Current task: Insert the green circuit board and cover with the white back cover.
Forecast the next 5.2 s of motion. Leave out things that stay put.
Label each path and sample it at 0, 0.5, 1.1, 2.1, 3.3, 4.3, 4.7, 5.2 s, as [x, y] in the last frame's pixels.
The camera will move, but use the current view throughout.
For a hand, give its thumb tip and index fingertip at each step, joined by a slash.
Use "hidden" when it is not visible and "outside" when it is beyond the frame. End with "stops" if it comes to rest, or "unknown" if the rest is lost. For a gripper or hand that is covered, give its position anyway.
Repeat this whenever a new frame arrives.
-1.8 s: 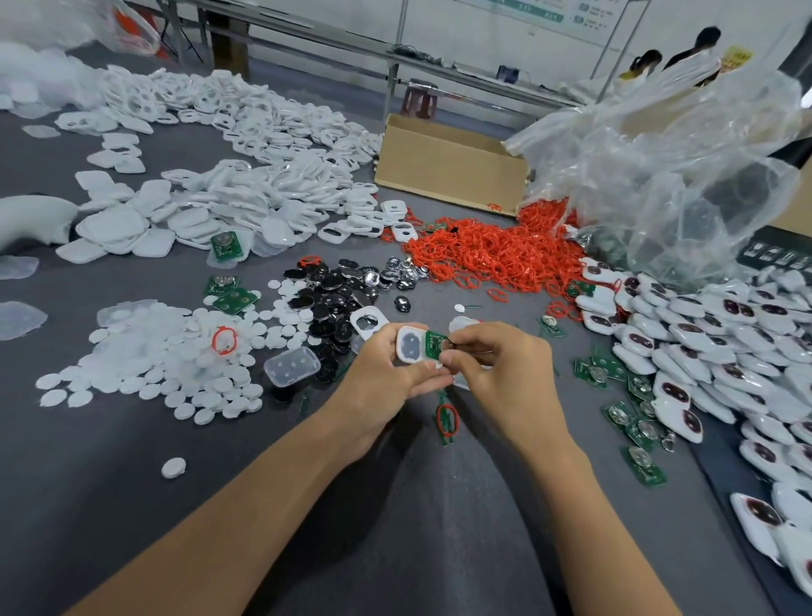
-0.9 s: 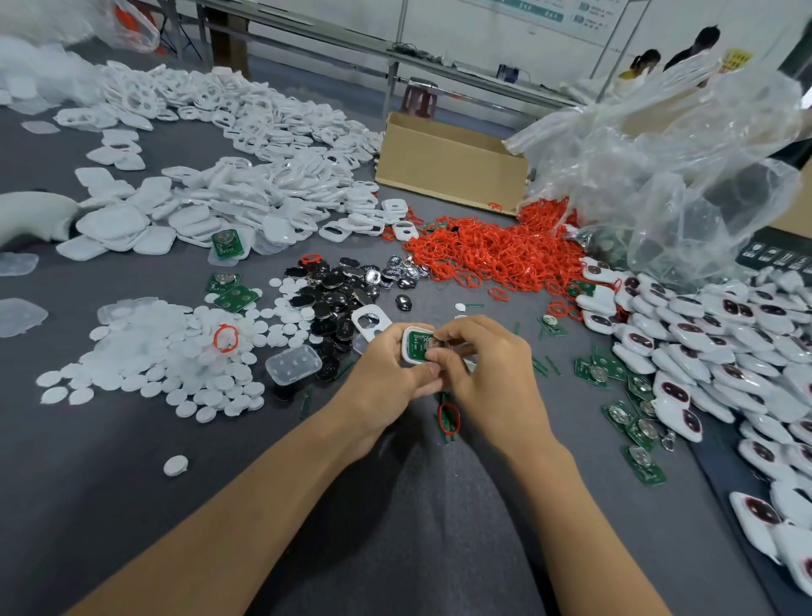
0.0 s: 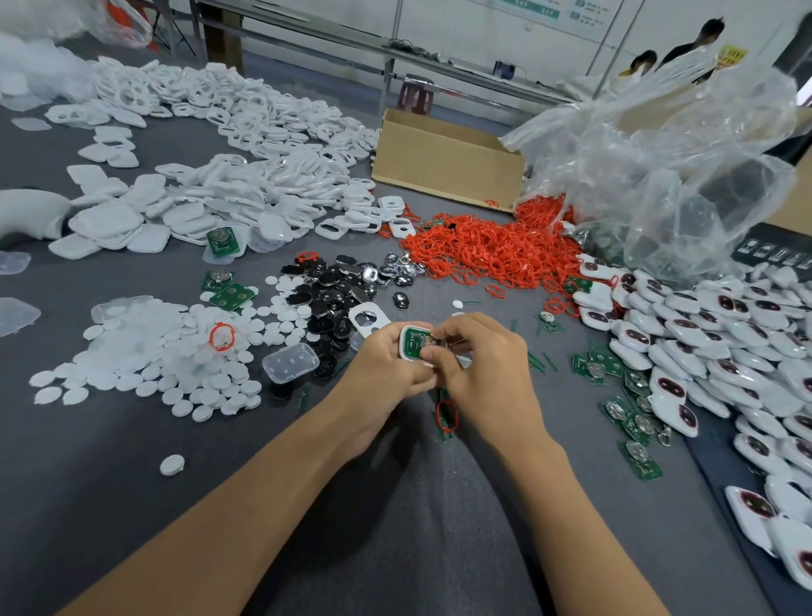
white plastic cover with loop: hidden hidden hidden [581, 341] [614, 354] stops
left hand: [431, 360]/[444, 337] [424, 338]/[441, 339] stops
right hand: [428, 346]/[432, 339] [428, 349]/[431, 339] [481, 329]/[468, 315] [573, 365]/[577, 323] unknown

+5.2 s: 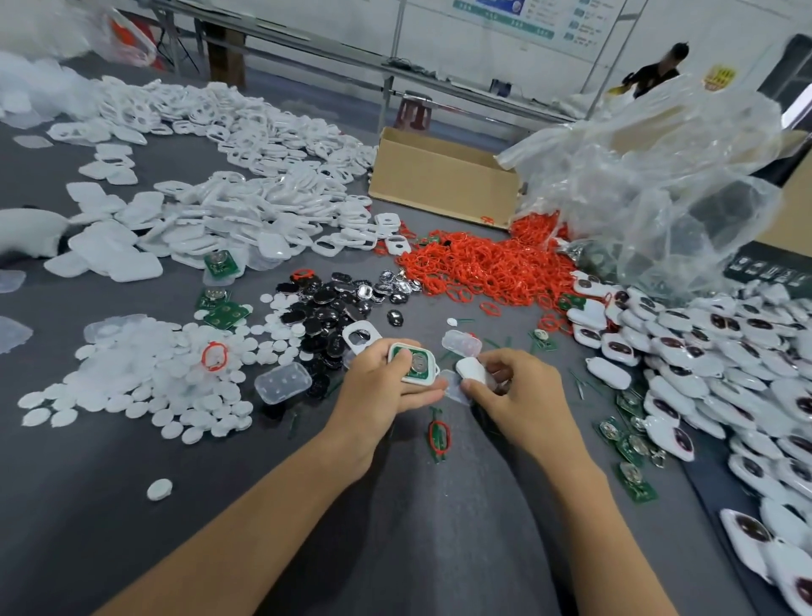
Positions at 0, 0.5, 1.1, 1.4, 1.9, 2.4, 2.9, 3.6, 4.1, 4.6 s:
white casing with red-ringed black button: [414, 363] [420, 366] [422, 367] [424, 367] [422, 366] [422, 366] [424, 371] [424, 373] [437, 367] [438, 368]
white back cover: [471, 372] [461, 333] [448, 342] [451, 341] [452, 341] [451, 342] [426, 366] [424, 369] [437, 365] [438, 366]
left hand: [405, 353]/[425, 354] [401, 350]/[432, 355] [416, 363]/[438, 352] [418, 361]/[441, 351] [416, 365]/[440, 351] [414, 363]/[438, 354] [410, 347]/[435, 349] [410, 351]/[439, 350] [429, 353]/[444, 337] [430, 357]/[434, 341]
right hand: [461, 384]/[473, 366] [456, 352]/[461, 319] [448, 361]/[455, 317] [450, 359]/[461, 316] [451, 359]/[462, 313] [448, 364]/[457, 315] [424, 386]/[427, 328] [421, 388]/[421, 328] [445, 363]/[438, 347] [447, 359]/[440, 350]

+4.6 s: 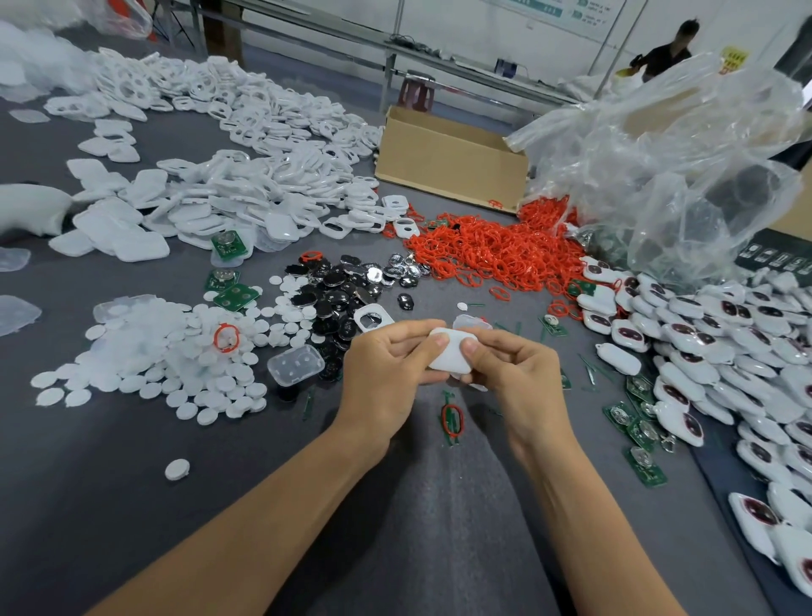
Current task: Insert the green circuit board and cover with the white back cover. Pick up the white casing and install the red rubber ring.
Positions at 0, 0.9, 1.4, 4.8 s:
left hand: [443, 340]/[448, 324] [430, 346]/[450, 320] [433, 351]/[454, 327] [406, 334]/[418, 302]
right hand: [460, 342]/[453, 333] [442, 361]/[433, 338] [440, 361]/[425, 339] [433, 285]/[423, 262]

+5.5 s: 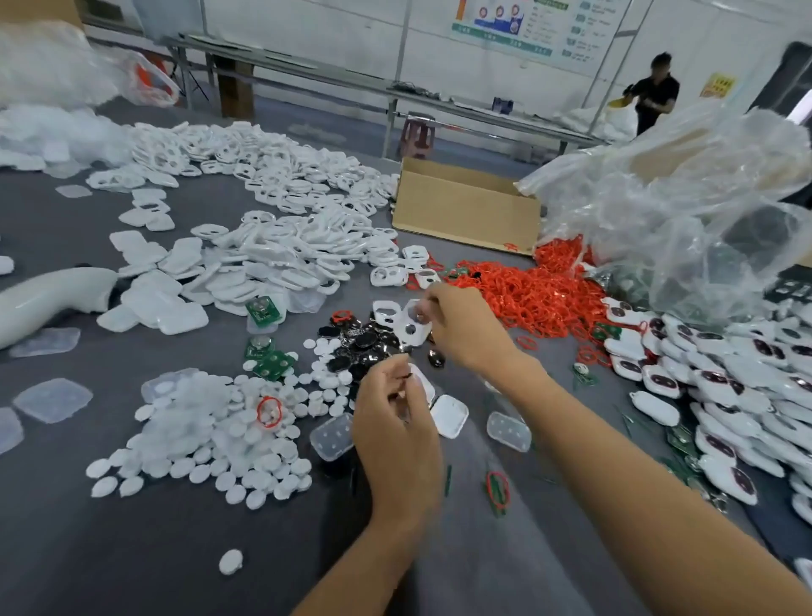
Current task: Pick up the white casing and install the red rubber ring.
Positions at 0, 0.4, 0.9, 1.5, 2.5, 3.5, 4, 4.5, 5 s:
white casing with oval opening: [412, 324] [467, 414] [453, 405] [450, 399] [464, 403] [470, 419] [464, 419] [462, 421] [470, 428]
red rubber ring: hidden hidden hidden [490, 344] [500, 390] [498, 395] [496, 394] [495, 382] [500, 391]
left hand: [415, 374]/[414, 353] [465, 400]/[483, 399] [452, 401]/[468, 396] [457, 386]/[462, 387] [479, 396]/[486, 370] [484, 398]/[496, 391] [483, 392]/[495, 391] [482, 394]/[489, 390] [491, 404]/[509, 399]
right hand: [425, 302]/[427, 315] [491, 369]/[487, 382] [497, 333]/[500, 332] [490, 345]/[499, 355] [494, 387]/[487, 391] [494, 406]/[498, 387] [488, 408]/[495, 391] [495, 398]/[497, 394] [503, 391]/[502, 387]

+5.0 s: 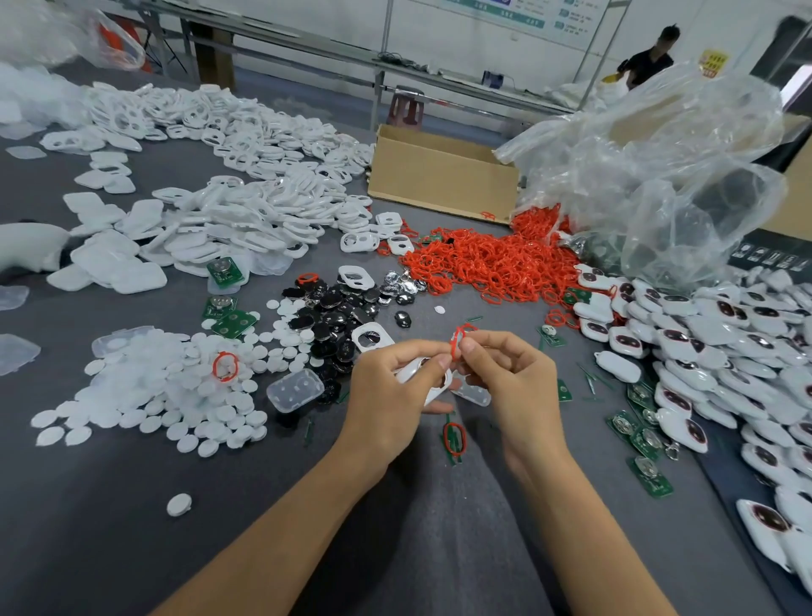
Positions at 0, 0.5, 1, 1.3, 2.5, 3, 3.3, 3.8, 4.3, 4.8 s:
red rubber ring: [457, 343] [455, 347] hidden hidden [443, 360] [443, 358] [446, 348] [433, 346] stops
left hand: [447, 356]/[463, 348] [432, 355]/[437, 330] [435, 356]/[459, 343] [432, 349]/[449, 322] [434, 350]/[453, 346] [436, 353]/[456, 344] [437, 353]/[464, 345] [428, 347]/[455, 340] stops
right hand: [460, 344]/[460, 340] [460, 344]/[455, 339] [449, 356]/[434, 343] [440, 363]/[433, 342] [447, 371]/[437, 347] [446, 365]/[442, 341] [448, 358]/[443, 340] [442, 360]/[433, 341] stops

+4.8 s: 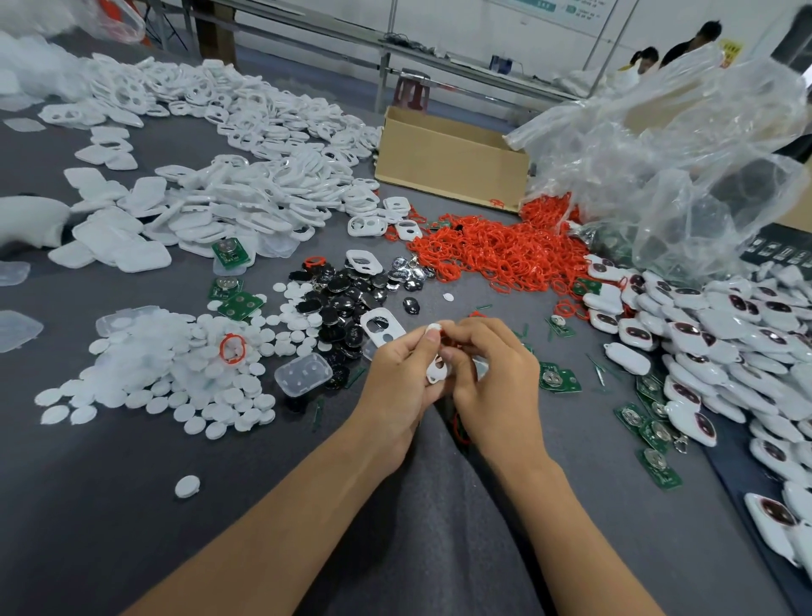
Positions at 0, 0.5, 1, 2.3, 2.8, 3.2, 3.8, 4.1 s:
white casing with oval opening: [435, 356] [433, 357] [444, 354] [418, 349] [425, 357] [436, 354] stops
red rubber ring: [441, 335] [437, 339] hidden [415, 341] [421, 342] [426, 342] stops
black oval button: [411, 306] [411, 306] [411, 306] [409, 302] [433, 344] stops
left hand: [436, 332]/[462, 330] [430, 332]/[461, 328] [445, 340]/[475, 335] [410, 352]/[427, 348] [426, 345]/[436, 351] [444, 358]/[466, 345] [435, 348]/[446, 340] [432, 346]/[446, 343]
right hand: [452, 350]/[440, 330] [441, 348]/[437, 327] [456, 335]/[435, 330] [411, 305]/[423, 315] [436, 357]/[427, 342] [448, 351]/[428, 328] [450, 346]/[439, 328] [446, 359]/[432, 333]

